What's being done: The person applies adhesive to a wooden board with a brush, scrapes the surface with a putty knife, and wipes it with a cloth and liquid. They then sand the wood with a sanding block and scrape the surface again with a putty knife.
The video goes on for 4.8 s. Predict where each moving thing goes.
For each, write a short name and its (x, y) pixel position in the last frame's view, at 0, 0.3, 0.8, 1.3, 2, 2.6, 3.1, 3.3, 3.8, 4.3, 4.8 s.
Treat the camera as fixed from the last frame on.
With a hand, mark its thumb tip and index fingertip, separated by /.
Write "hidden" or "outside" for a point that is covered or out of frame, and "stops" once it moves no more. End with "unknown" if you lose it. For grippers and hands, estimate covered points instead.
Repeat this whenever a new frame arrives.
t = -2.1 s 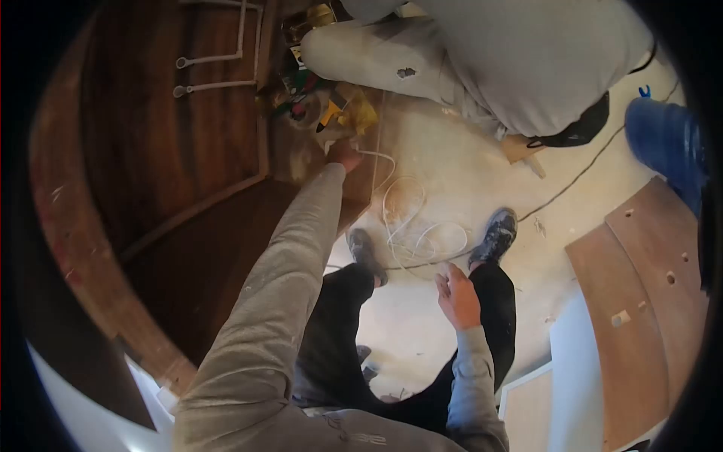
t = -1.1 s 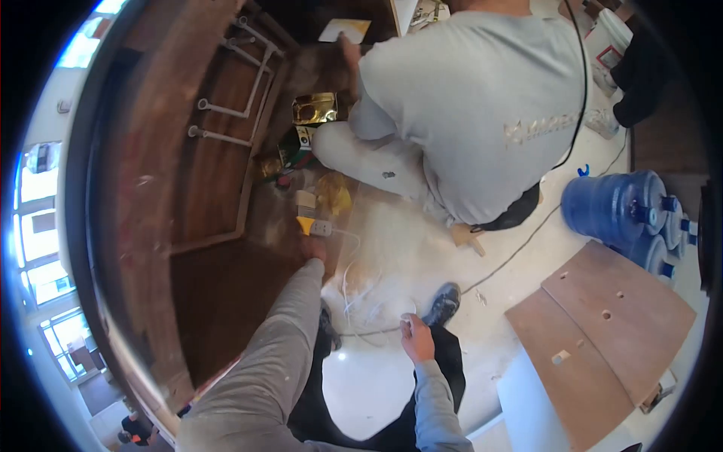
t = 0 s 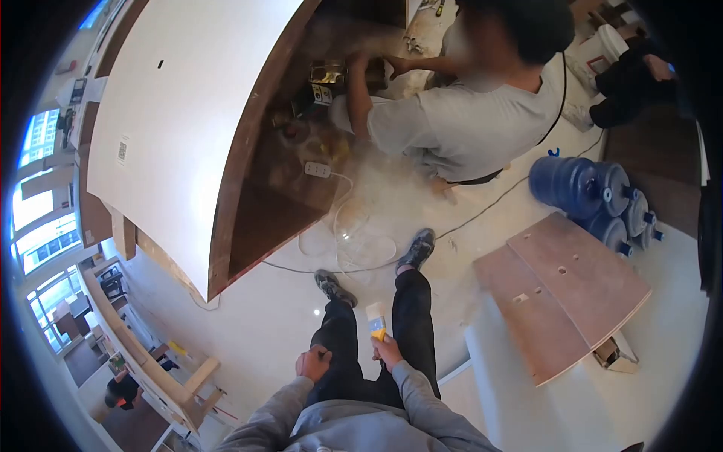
yellow-handled paintbrush: (380, 333) (364, 339) (364, 335) (362, 333) (342, 358) (247, 388) (181, 394) (150, 363) (86, 275) (78, 205) (66, 120)
left hand: (330, 355)/(325, 351) (327, 376)/(320, 363) (343, 356)/(344, 347) (347, 349)/(350, 343) (343, 368)/(346, 339) (269, 384)/(259, 369) (205, 391)/(191, 380) (204, 378)/(200, 371) (169, 336)/(171, 331) (136, 269)/(140, 267) (92, 220)/(95, 219)
right hand: (371, 338)/(372, 339) (363, 346)/(362, 348) (364, 341)/(362, 351) (368, 340)/(360, 347) (354, 361)/(358, 355) (267, 378)/(271, 373) (183, 389)/(190, 380) (157, 359)/(161, 351) (90, 274)/(96, 269) (80, 202)/(84, 201) (62, 127)/(64, 122)

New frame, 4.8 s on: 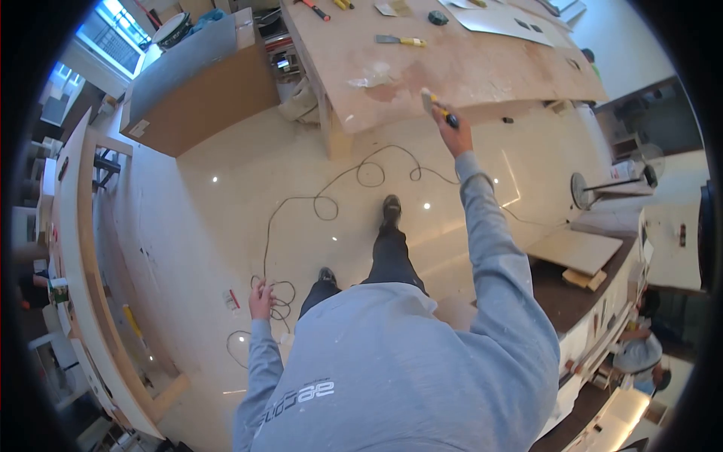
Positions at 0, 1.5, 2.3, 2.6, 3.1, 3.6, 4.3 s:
yellow-handled paintbrush: (439, 108) (553, 132) (549, 84) (551, 97) (541, 57) (530, 60) (549, 96)
left hand: (269, 288)/(265, 279) (456, 247)/(449, 241) (526, 157)/(516, 154) (539, 175)/(529, 173) (543, 180)/(533, 179) (543, 206)/(533, 208) (548, 183)/(538, 183)
right hand: (434, 109)/(436, 103) (566, 123)/(565, 126) (570, 80)/(569, 78) (568, 97)/(567, 93) (552, 55)/(551, 54) (551, 64)/(550, 61) (562, 94)/(560, 91)

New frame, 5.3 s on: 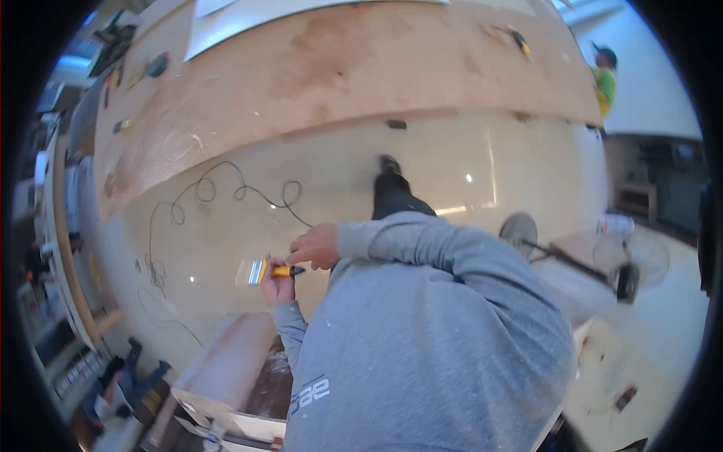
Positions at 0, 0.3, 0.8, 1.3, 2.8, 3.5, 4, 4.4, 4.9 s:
yellow-handled paintbrush: (267, 271) (280, 267) (438, 66) (447, 35) stops
yellow-handled putty knife: (122, 125) (122, 125) hidden hidden (128, 117) (189, 77) (405, 84) (348, 99) (351, 105)
left hand: (266, 263)/(271, 254) (283, 252)/(285, 246) (385, 128)/(375, 126) (249, 145)/(239, 142) (139, 124)/(128, 123) (188, 91)/(188, 86) (358, 133)/(350, 124) (364, 174)/(348, 164) (306, 210)/(296, 202)
right hand: (315, 267)/(298, 265) (371, 155)/(361, 149) (441, 55)/(430, 60) (330, 91)/(330, 95) (343, 87)/(345, 86) (259, 85)/(260, 64) (422, 98)/(402, 86) (364, 105)/(340, 103) (358, 110)/(340, 106)

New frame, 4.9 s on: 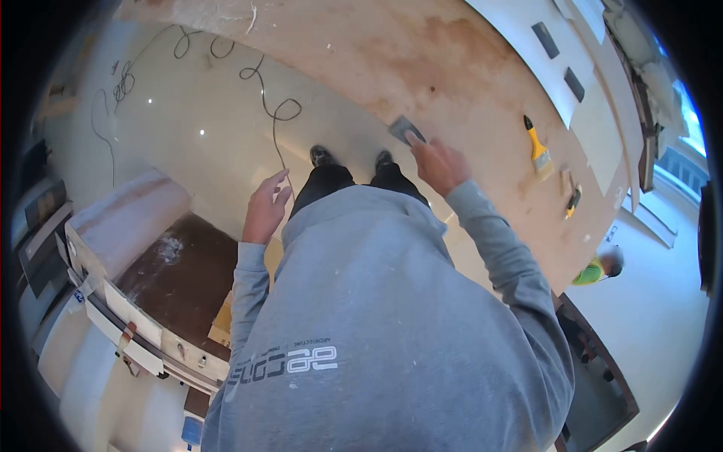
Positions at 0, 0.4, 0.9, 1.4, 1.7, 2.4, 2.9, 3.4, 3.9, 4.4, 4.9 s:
yellow-handled putty knife: (416, 141) (400, 135) (399, 137) (424, 153) (420, 135) (413, 132) (408, 131) (416, 119) (417, 111) (414, 111) (424, 110)
left hand: (291, 188)/(288, 170) (277, 190)/(276, 173) (343, 175)/(352, 149) (429, 165)/(446, 144) (426, 153)/(437, 128) (425, 152)/(432, 129) (420, 152)/(426, 129) (430, 138)/(431, 115) (435, 126)/(432, 103) (437, 130)/(430, 103) (437, 120)/(433, 98)
right hand: (415, 147)/(405, 126) (401, 147)/(395, 130) (398, 146)/(397, 124) (430, 156)/(426, 154) (419, 145)/(417, 141) (412, 137)/(407, 131) (410, 138)/(407, 134) (421, 129)/(419, 127) (426, 119)/(424, 118) stops

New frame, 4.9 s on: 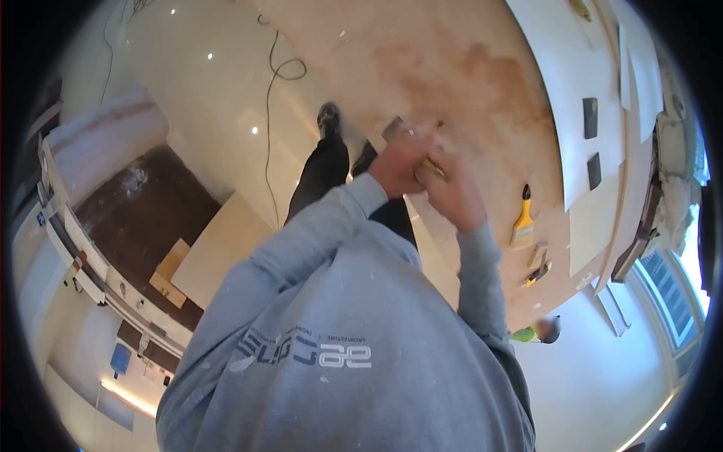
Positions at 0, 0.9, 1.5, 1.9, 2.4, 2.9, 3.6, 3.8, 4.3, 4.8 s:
yellow-handled putty knife: (418, 154) (414, 149) (404, 157) (400, 155) (396, 162) (406, 154) (434, 175) (433, 173) (418, 163) (418, 157)
left hand: (428, 168)/(435, 143) (428, 173)/(442, 151) (421, 178)/(437, 154) (413, 176)/(424, 150) (412, 181)/(423, 155) (415, 173)/(433, 147) (371, 118)/(377, 115) (364, 123)/(370, 123) (272, 180)/(266, 178) (357, 128)/(368, 116)
right hand: (418, 171)/(417, 166) (419, 167)/(417, 163) (416, 172)/(411, 171) (407, 169)/(406, 168) (402, 180)/(404, 176) (410, 173)/(405, 168) (437, 195)/(444, 174) (437, 191)/(443, 171) (423, 176)/(422, 153) (428, 164)/(424, 146)

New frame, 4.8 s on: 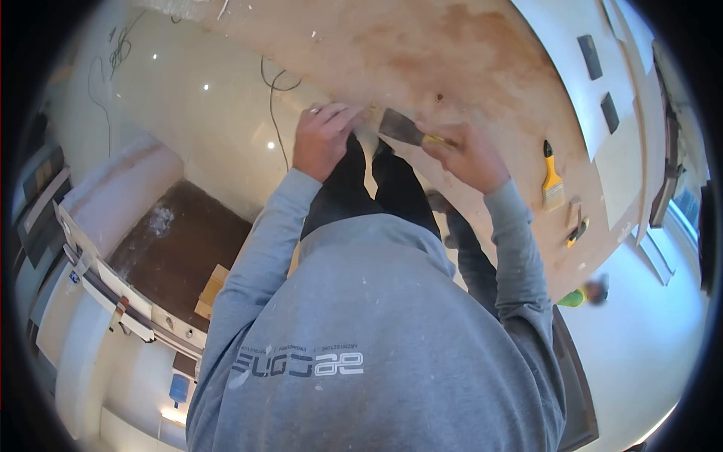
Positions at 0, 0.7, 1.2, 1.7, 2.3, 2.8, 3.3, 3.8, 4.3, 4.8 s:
yellow-handled putty knife: (421, 137) (462, 139) (401, 130) (422, 127) (402, 146) (439, 96) (403, 91) (427, 80) (423, 78) (410, 85)
left hand: (354, 122)/(361, 107) (356, 116)/(364, 109) (288, 149)/(287, 151) (295, 136)/(288, 125) (368, 147)/(375, 146) (394, 155)/(392, 144) (342, 169)/(343, 161) (340, 163)/(341, 156) (332, 161)/(333, 153) (335, 160)/(336, 154)
right hand: (433, 142)/(425, 123) (471, 152)/(467, 139) (417, 132)/(411, 119) (436, 135)/(426, 122) (437, 157)/(427, 135) (465, 54)/(453, 77) (396, 63)/(399, 76) (393, 71)/(394, 74) (403, 58)/(395, 64) (390, 68)/(399, 81)

